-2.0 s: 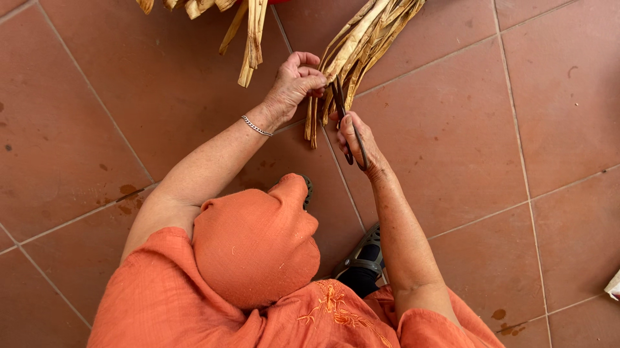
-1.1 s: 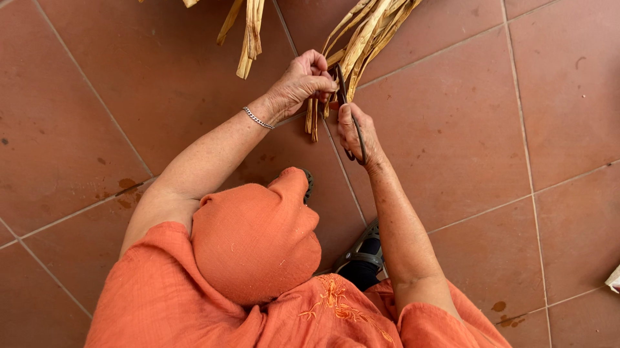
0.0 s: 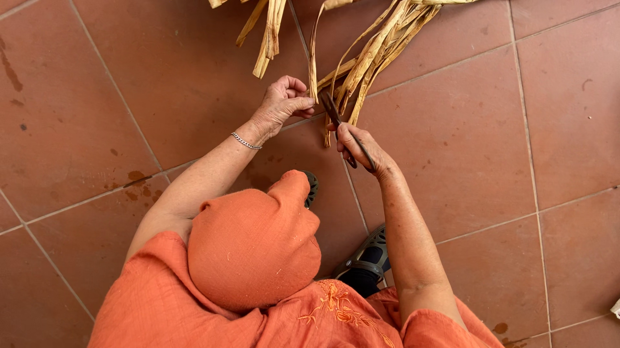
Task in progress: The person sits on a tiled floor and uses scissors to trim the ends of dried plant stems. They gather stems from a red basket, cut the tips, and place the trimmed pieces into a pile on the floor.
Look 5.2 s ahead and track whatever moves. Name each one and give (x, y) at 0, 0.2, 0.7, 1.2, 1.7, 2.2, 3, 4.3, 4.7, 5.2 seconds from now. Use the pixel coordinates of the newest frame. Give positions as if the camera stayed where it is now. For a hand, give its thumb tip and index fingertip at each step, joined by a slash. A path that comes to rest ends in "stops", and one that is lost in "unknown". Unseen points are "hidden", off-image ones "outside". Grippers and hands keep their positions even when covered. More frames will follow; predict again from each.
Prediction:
black metal scissors: (345, 131) (340, 134) (330, 129) (325, 127) (340, 130) (346, 136) (335, 136) (360, 134) (358, 136) (349, 138)
left hand: (312, 98)/(304, 88) (312, 101)/(301, 93) (303, 96)/(286, 89) (298, 100)/(281, 90) (269, 98)/(265, 99) (320, 93)/(318, 96) (325, 101)/(321, 103) (339, 96)/(334, 91) (339, 101)/(338, 104) (341, 106)/(338, 106)
right hand: (341, 125)/(330, 130) (333, 127)/(325, 131) (319, 128)/(325, 125) (313, 124)/(313, 123) (326, 119)/(328, 126) (341, 125)/(332, 137) (334, 122)/(324, 138) (347, 118)/(348, 131) (354, 122)/(343, 135) (345, 123)/(338, 139)

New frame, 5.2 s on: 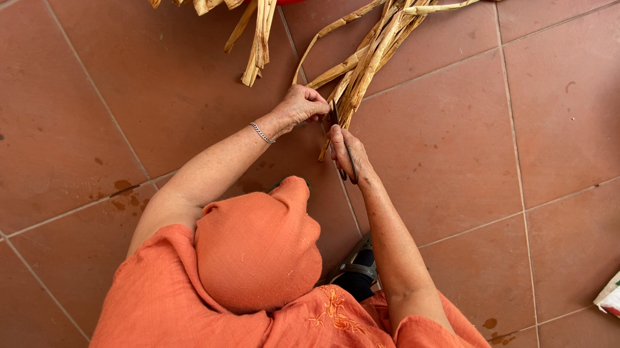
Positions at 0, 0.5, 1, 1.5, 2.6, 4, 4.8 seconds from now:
black metal scissors: (341, 140) (341, 141) (338, 140) (338, 137) (338, 146) (332, 142) (374, 144)
left hand: (333, 108)/(329, 108) (331, 105)/(330, 110) (331, 104)/(326, 108) (328, 107)/(323, 110) (327, 111)/(323, 109) (322, 118)/(319, 115) (329, 148)/(324, 147)
right hand: (336, 126)/(330, 140) (341, 126)/(326, 139) (333, 127)/(326, 137) (333, 123)/(327, 136) (335, 131)/(324, 145) (330, 123)/(321, 141) (379, 122)/(358, 140)

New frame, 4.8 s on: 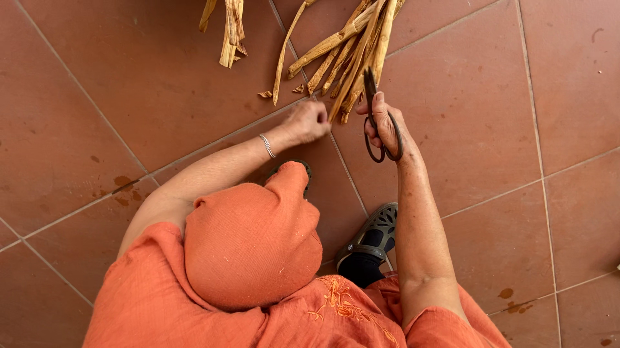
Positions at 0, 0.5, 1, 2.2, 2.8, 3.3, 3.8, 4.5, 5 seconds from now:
black metal scissors: (377, 116) (336, 119) (327, 115) (309, 112) (341, 107) (394, 118) (403, 129) (362, 137) (352, 135)
left hand: (330, 125)/(324, 124) (308, 83)/(307, 80) (299, 81)/(286, 67) (283, 84)/(267, 67) (262, 77)/(255, 92) (320, 89)/(323, 81) (364, 120)/(359, 118) (344, 104)/(343, 104) (336, 101)/(337, 103)
right hand: (381, 92)/(360, 114) (325, 107)/(322, 118) (310, 105)/(319, 104) (298, 103)/(302, 112) (341, 80)/(324, 110) (402, 87)/(377, 116) (414, 109)/(384, 127) (352, 124)/(352, 133) (343, 123)/(348, 136)

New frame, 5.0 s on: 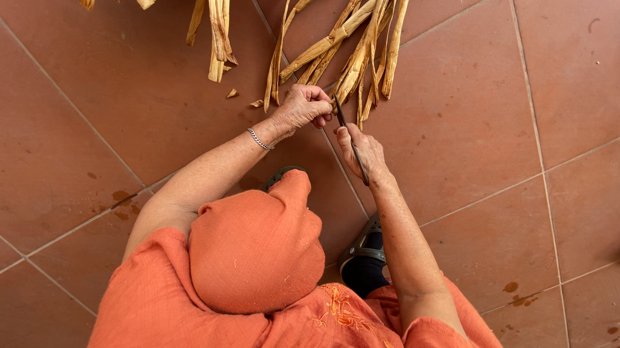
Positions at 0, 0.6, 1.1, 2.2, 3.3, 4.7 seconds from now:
black metal scissors: (350, 138) (347, 138) (386, 135) (354, 132) (338, 143) (423, 129)
left hand: (332, 105)/(333, 107) (329, 112)/(329, 113) (313, 133)/(316, 131) (339, 98)/(337, 102) (281, 119)/(285, 119) (327, 59)/(317, 48)
right hand: (340, 128)/(346, 139) (339, 127)/(336, 136) (391, 110)/(370, 130) (344, 121)/(343, 128) (318, 145)/(335, 142) (409, 132)/(441, 114)

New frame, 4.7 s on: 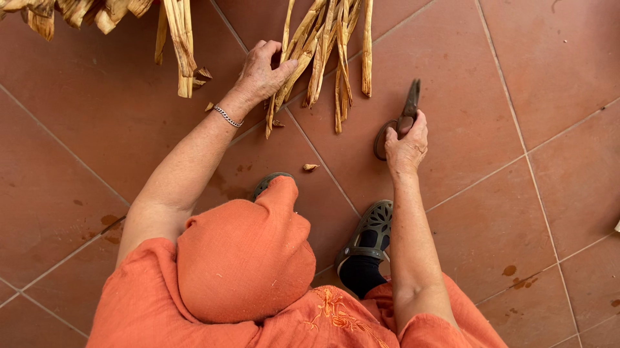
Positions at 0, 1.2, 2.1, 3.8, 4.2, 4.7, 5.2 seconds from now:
bundle of dried plant stems: (320, 43) (332, 24) outside outside (532, 108) (526, 127) (518, 125)
left hand: (300, 61)/(289, 51) (330, 78)/(316, 56) (412, 42)/outside (413, 60)/(422, 16) (402, 77)/(406, 60) (430, 68)/(457, 51) (459, 55)/(467, 57)
right hand: (390, 125)/(419, 104) (322, 84)/(322, 79) outside unknown

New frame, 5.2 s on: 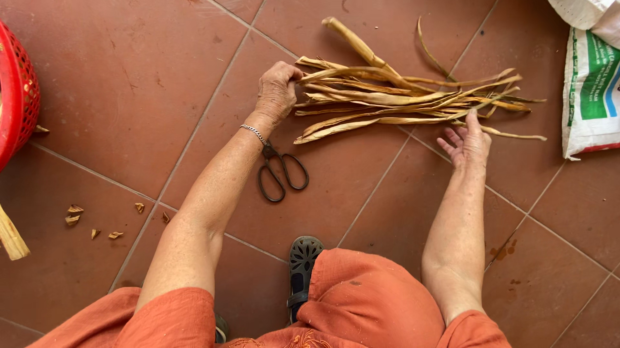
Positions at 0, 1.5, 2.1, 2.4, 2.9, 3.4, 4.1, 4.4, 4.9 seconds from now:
bundle of dried plant stems: (397, 99) (411, 64) stops
small bunch of dried plant stems: hidden outside outside outside (195, 92) (238, 31) (133, 38) (109, 22) (177, 40)
left hand: (296, 72)/(304, 70) outside outside outside (205, 173)/(193, 134) (239, 125)/(232, 106) (199, 71)/(150, 20) (151, 32)/(145, 5) (179, 33)/outside
right hand: (474, 97)/(465, 106) (291, 116)/(292, 110) (304, 147)/(310, 130) (291, 140)/(296, 129) (202, 96)/(181, 89) (169, 67)/(162, 5) (87, 30)/outside (124, 77)/outside (178, 100)/(171, 58)

